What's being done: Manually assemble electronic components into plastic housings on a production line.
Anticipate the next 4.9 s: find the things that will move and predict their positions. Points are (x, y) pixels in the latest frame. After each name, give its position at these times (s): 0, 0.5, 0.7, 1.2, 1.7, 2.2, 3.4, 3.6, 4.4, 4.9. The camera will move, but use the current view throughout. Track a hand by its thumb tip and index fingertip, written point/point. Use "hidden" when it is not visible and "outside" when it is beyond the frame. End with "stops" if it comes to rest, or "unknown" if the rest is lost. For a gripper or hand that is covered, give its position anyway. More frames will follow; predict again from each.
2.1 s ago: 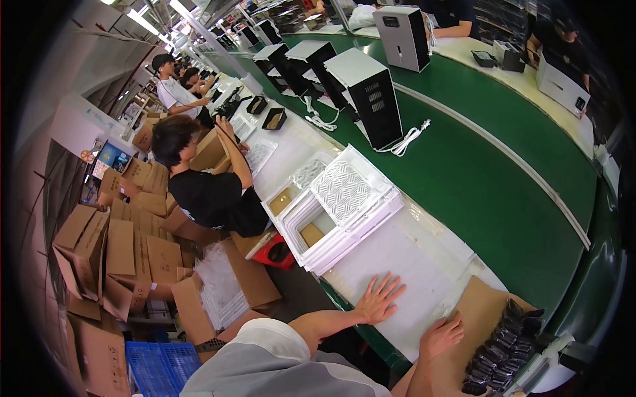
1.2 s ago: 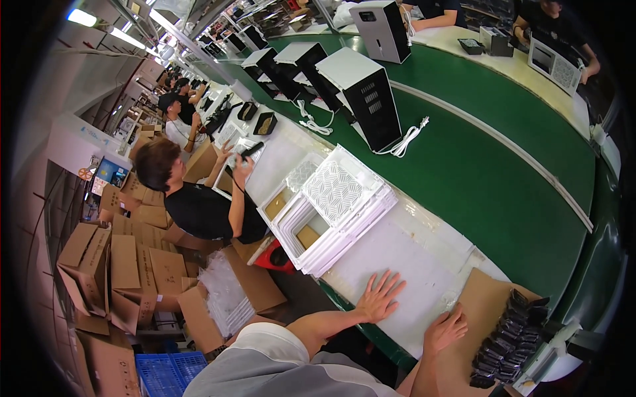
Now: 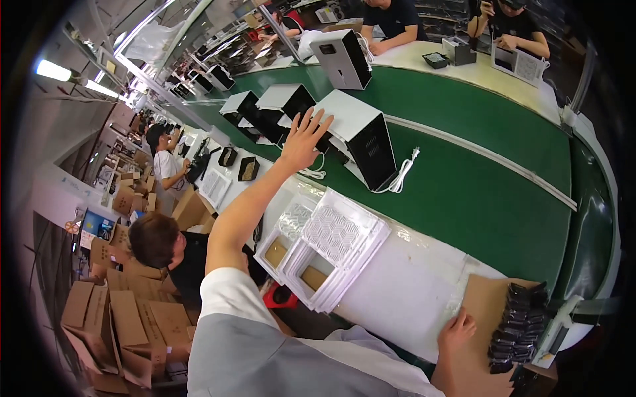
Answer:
white and black appliance housing with cord: (358, 137) (372, 128) (389, 134) (449, 261) (429, 302) (424, 315) stops
white patterned grille panel: (327, 243) (327, 243) (327, 243) (327, 243) (327, 243) (327, 243) (438, 324) (465, 323) (427, 307) (426, 302)
left hand: (318, 150)/(334, 117) (368, 107)/(392, 96) (392, 104)/(410, 91) (465, 182)/(474, 180) (451, 254)/(455, 255) (352, 270)/(340, 256) (354, 309)/(367, 301) (427, 288)/(457, 276) (446, 246)/(452, 239) (447, 245)/(450, 235)
right hand: (456, 319)/(465, 308) (456, 320)/(465, 309) (458, 315)/(467, 306) (501, 290)/(482, 278) (466, 325)/(467, 323) (464, 319)/(469, 311) (472, 355)/(505, 332) (497, 365)/(495, 353) (400, 353)/(380, 357) (393, 349)/(379, 353)

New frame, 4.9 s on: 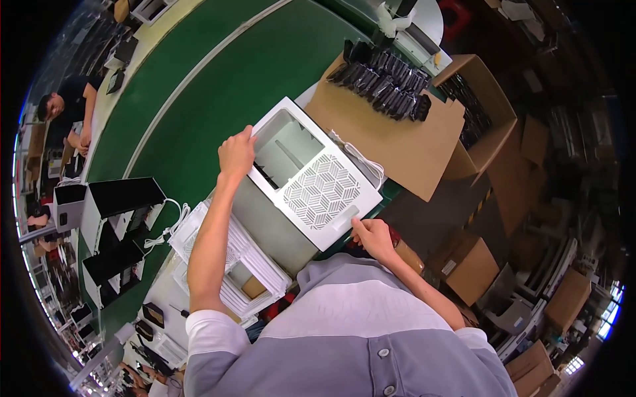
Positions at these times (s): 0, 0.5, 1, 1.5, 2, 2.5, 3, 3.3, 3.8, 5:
white and black appliance housing with cord: (313, 177) (313, 177) (313, 177) (319, 174) (305, 184) (343, 165) (343, 184) stops
black OWAAE control panel: hidden hidden (437, 112) (431, 105) (474, 121) (495, 139) (495, 182) (494, 201) (500, 210) (502, 206)
left hand: (257, 136)/(250, 130) (269, 128)/(258, 124) (296, 179)/(291, 162) (343, 235)/(335, 229) (252, 192)/(247, 182) (304, 179)/(285, 150) (386, 190)/(380, 193) (381, 210)/(377, 215) (371, 214)/(362, 195) (402, 213)/(386, 192)
right hand: (352, 220)/(355, 235) (301, 236)/(293, 207) (355, 196)/(357, 179) (414, 120)/(416, 117) (455, 129)/(450, 129) (467, 142)/(450, 137) (447, 179)/(433, 171) (435, 182)/(430, 184) (440, 191)/(438, 192) (440, 179)/(437, 190)

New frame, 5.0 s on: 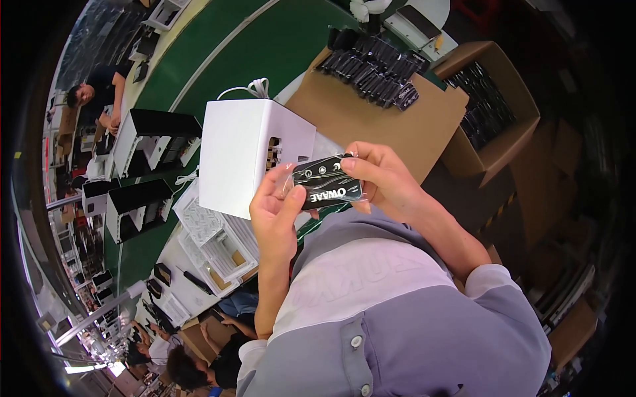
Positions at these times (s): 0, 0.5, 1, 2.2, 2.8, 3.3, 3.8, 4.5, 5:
black OWAAE control panel: (326, 180) (314, 178) (309, 179) (302, 188) (305, 204) (308, 210) (318, 220) (308, 230) (307, 205)
left hand: (300, 185)/(294, 167) (283, 180)/(288, 172) (280, 181)/(285, 167) (309, 180)/(307, 163) (299, 184)/(308, 174) (302, 181)/(312, 174) (313, 205)/(316, 196) (315, 210)/(319, 199) (247, 214)/(233, 180)
right hand: (345, 158)/(348, 169) (347, 196)/(352, 183) (345, 197)/(349, 189) (335, 196)/(340, 191) (328, 202)/(333, 194) (334, 206)/(335, 201) (336, 209)/(342, 210) (329, 220)/(340, 213) (327, 187)/(328, 201)

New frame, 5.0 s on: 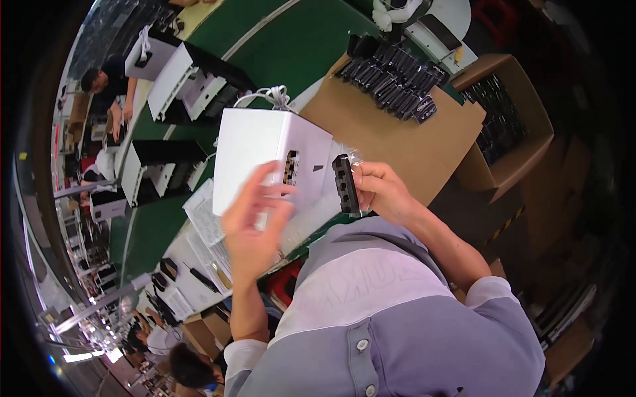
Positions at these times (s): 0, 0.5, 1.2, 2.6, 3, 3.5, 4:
white and black appliance housing with cord: (270, 159) (265, 175) (254, 188) (243, 202) (239, 203) (248, 196) (148, 235)
black OWAAE control panel: (346, 184) (329, 173) (291, 182) (274, 198) (271, 198) (280, 194) hidden
left hand: (277, 198)/(266, 164) (227, 159)/(233, 157) (211, 170)/(213, 161) (206, 188)/(202, 171) (204, 188)/(200, 171) (213, 201)/(218, 193) (109, 242)/(113, 230)
right hand: (353, 179)/(354, 193) (332, 169)/(337, 187) (290, 181)/(301, 191) (287, 160)/(287, 157) (268, 161)/(280, 130) (331, 175)/(332, 170) (250, 80)/(244, 87)

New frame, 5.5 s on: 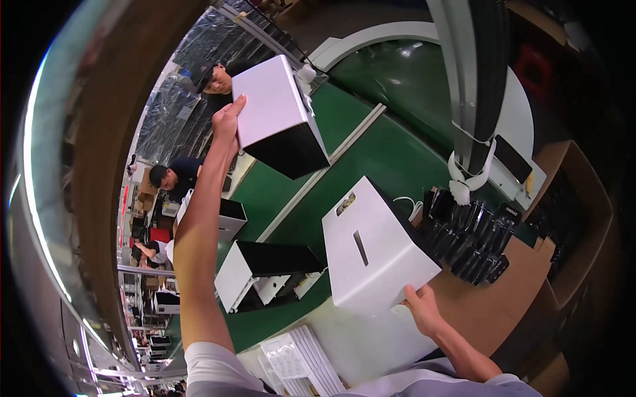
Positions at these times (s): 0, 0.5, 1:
white and black appliance housing with cord: (280, 117) (278, 126) (270, 141)
white and black appliance housing with cord: (376, 248) (381, 247) (358, 205)
left hand: (243, 96)/(251, 99) (244, 109)/(248, 114) (242, 166)/(233, 155)
right hand: (405, 286)/(401, 278) (409, 294)/(407, 288) (376, 208)/(379, 209)

